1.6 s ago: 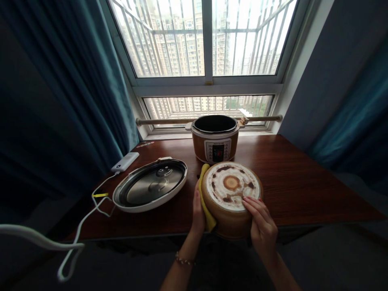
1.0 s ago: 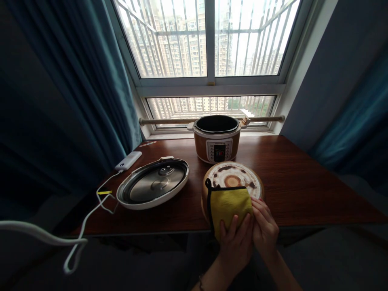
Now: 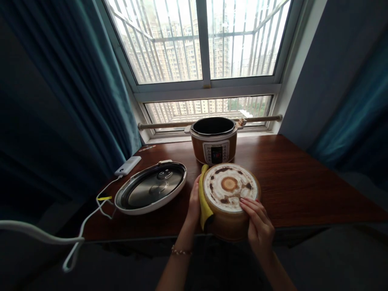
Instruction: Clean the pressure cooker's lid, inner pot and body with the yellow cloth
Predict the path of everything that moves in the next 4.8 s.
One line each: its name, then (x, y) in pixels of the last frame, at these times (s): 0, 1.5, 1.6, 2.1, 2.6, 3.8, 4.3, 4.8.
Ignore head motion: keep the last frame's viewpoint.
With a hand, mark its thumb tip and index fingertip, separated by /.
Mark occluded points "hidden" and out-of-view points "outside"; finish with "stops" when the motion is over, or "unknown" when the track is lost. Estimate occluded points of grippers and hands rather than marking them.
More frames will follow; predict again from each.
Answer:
yellow cloth with black trim: (204, 200) (226, 200) (236, 201) (245, 183) (229, 167) (230, 199) (239, 206) (263, 201)
right hand: (253, 216)/(240, 204) (223, 222)/(215, 205) (237, 222)/(228, 208) (247, 174)/(243, 168) (224, 160)/(225, 165) (223, 218)/(217, 204) (239, 239)/(226, 224) (264, 196)/(260, 184)

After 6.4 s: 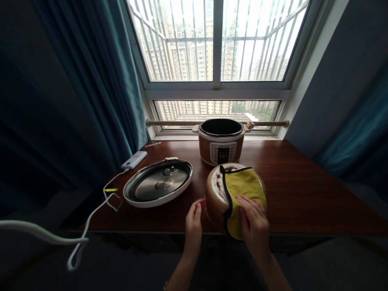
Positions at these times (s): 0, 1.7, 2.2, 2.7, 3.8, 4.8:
yellow cloth with black trim: (244, 196) hidden hidden hidden (305, 165) hidden
golden inner pot: (232, 198) (242, 193) (245, 190) (292, 176) (317, 189) (309, 190)
left hand: (201, 205)/(205, 202) (220, 215)/(220, 208) (217, 183)/(221, 184) (261, 202)/(257, 204) (308, 200)/(302, 205) (299, 194)/(295, 202)

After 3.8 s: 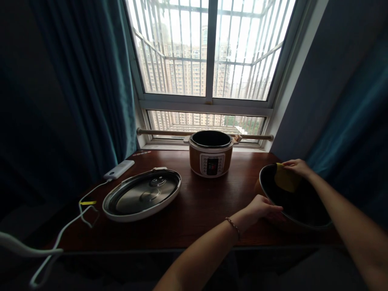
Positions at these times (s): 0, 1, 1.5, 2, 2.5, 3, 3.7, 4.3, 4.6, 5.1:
yellow cloth with black trim: (287, 177) hidden hidden hidden (184, 223) (224, 241) (227, 233) (241, 225) (227, 215) (210, 226)
golden inner pot: (295, 200) (288, 200) (280, 199) stops
round pressure cooker lid: (143, 194) (143, 194) (143, 194) (142, 196) (157, 206) (196, 215) (199, 212) (198, 209) stops
left hand: (287, 210)/(283, 215) (280, 204)/(277, 213) (188, 232)/(193, 235) (110, 216)/(114, 216) (127, 233)/(124, 224) (167, 236)/(163, 222) (172, 233)/(162, 226) (180, 250)/(189, 234) (183, 250)/(193, 234) (183, 256)/(193, 245)

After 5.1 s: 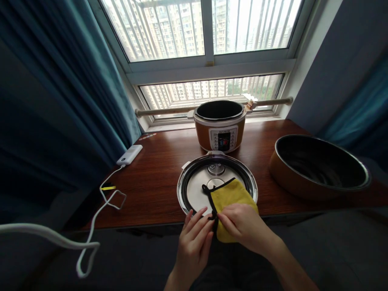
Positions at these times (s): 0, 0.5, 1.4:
yellow cloth with black trim: (232, 204) (245, 200) (218, 171)
round pressure cooker lid: (217, 188) (216, 197) (215, 197)
left hand: (207, 233)/(217, 223) (214, 250)/(225, 237) (212, 245)/(221, 233)
right hand: (219, 214)/(225, 227) (235, 200)/(241, 205) (217, 180)/(213, 168)

